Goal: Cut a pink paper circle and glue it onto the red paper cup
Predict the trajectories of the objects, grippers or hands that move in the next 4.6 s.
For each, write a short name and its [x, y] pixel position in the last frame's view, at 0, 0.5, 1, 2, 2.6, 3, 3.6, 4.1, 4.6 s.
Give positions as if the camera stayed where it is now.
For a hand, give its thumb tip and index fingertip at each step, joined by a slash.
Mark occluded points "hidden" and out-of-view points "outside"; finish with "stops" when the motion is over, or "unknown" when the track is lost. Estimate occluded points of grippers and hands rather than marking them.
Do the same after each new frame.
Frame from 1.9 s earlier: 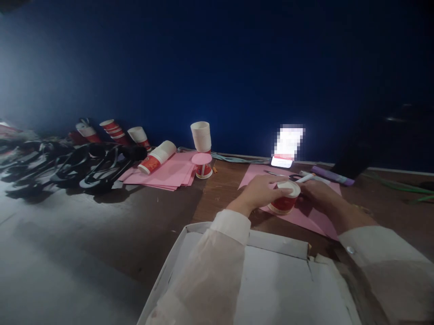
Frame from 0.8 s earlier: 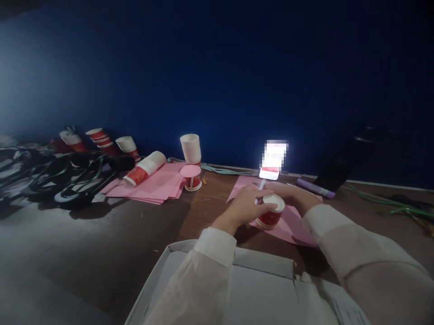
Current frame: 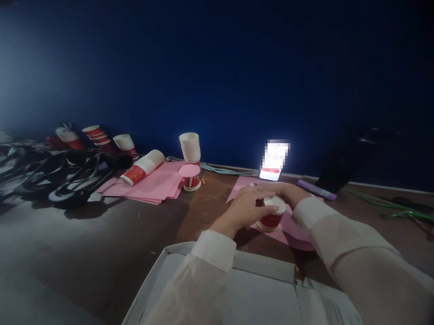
red paper cup with white base: [271, 214] [272, 216] [276, 219] [276, 216] [224, 183] [218, 181] stops
white marker pen: [254, 186] [299, 169] [304, 213] [295, 212] [298, 212] [299, 213] [305, 214] [290, 216] [267, 233]
pink paper sheet with round cutout: [288, 224] [288, 224] [288, 224] [288, 224] [288, 224] [288, 224] [287, 216] [288, 213] [291, 214]
left hand: [278, 209]/[275, 194] [279, 209]/[274, 194] [276, 209]/[278, 196] [282, 217]/[281, 198] [228, 180]/[218, 167] [223, 179]/[209, 165] [247, 204]/[241, 197] [246, 203]/[239, 197] [243, 199]/[245, 201]
right hand: [245, 190]/[243, 191] [280, 169]/[284, 172] [289, 205]/[290, 200] [283, 208]/[282, 200] [286, 207]/[287, 200] [286, 207]/[287, 201] [292, 211]/[295, 199] [280, 213]/[280, 201] [259, 229]/[250, 221]

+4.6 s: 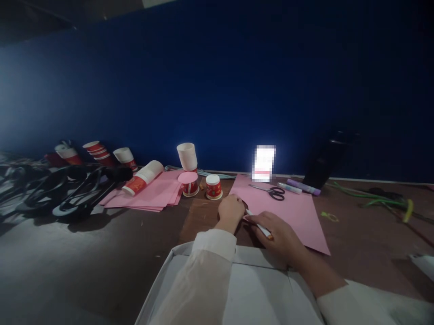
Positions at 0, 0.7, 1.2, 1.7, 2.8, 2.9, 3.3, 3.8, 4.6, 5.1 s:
white marker pen: [262, 228] [290, 206] [273, 213] [273, 211] [278, 208] [279, 207] [279, 206] [279, 207] [275, 211] [273, 210]
left hand: [239, 200]/[241, 202] [242, 199]/[245, 199] [206, 177]/[207, 176] [206, 189]/[205, 183] [236, 195]/[233, 185] [241, 196]/[239, 188] [244, 193]/[249, 196] [251, 192]/[250, 193] [251, 198]/[254, 198] [250, 199]/[252, 201]
right hand: [254, 226]/[246, 220] [281, 197]/[276, 190] [264, 211]/[259, 205] [266, 210]/[260, 206] [272, 202]/[267, 195] [273, 202]/[267, 195] [273, 201]/[267, 196] [274, 202]/[268, 197] [272, 204]/[264, 204] [273, 200]/[261, 198]

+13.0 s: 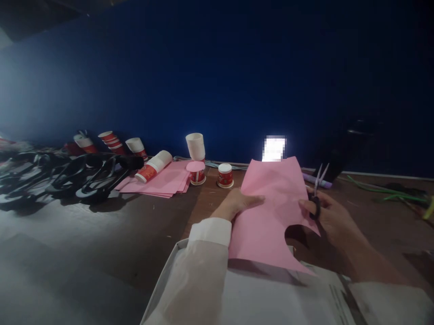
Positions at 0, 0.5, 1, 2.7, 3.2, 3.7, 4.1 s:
pink paper sheet with round cutout: [273, 209] [272, 210] [285, 196] [251, 176] [250, 175] [252, 178] [253, 179]
black-handled scissors: [316, 192] [327, 197] [339, 201] [300, 197] [282, 205] stops

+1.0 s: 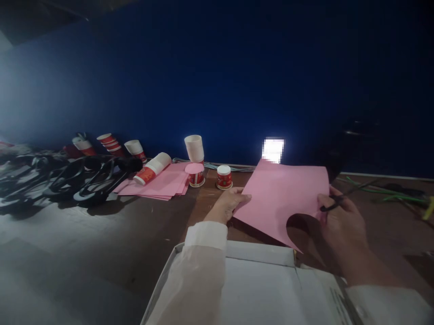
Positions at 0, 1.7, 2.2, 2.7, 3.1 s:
pink paper sheet with round cutout: [283, 198] [250, 177] [249, 177] [250, 180] [251, 180]
black-handled scissors: [337, 202] [298, 199] [280, 207] stops
left hand: [253, 195]/[248, 190] [259, 185]/[261, 191] [258, 187]/[259, 192] stops
right hand: [314, 194]/[322, 185] [284, 196]/[280, 197] [270, 201]/[266, 207] [267, 202]/[265, 204] [264, 207]/[262, 204]

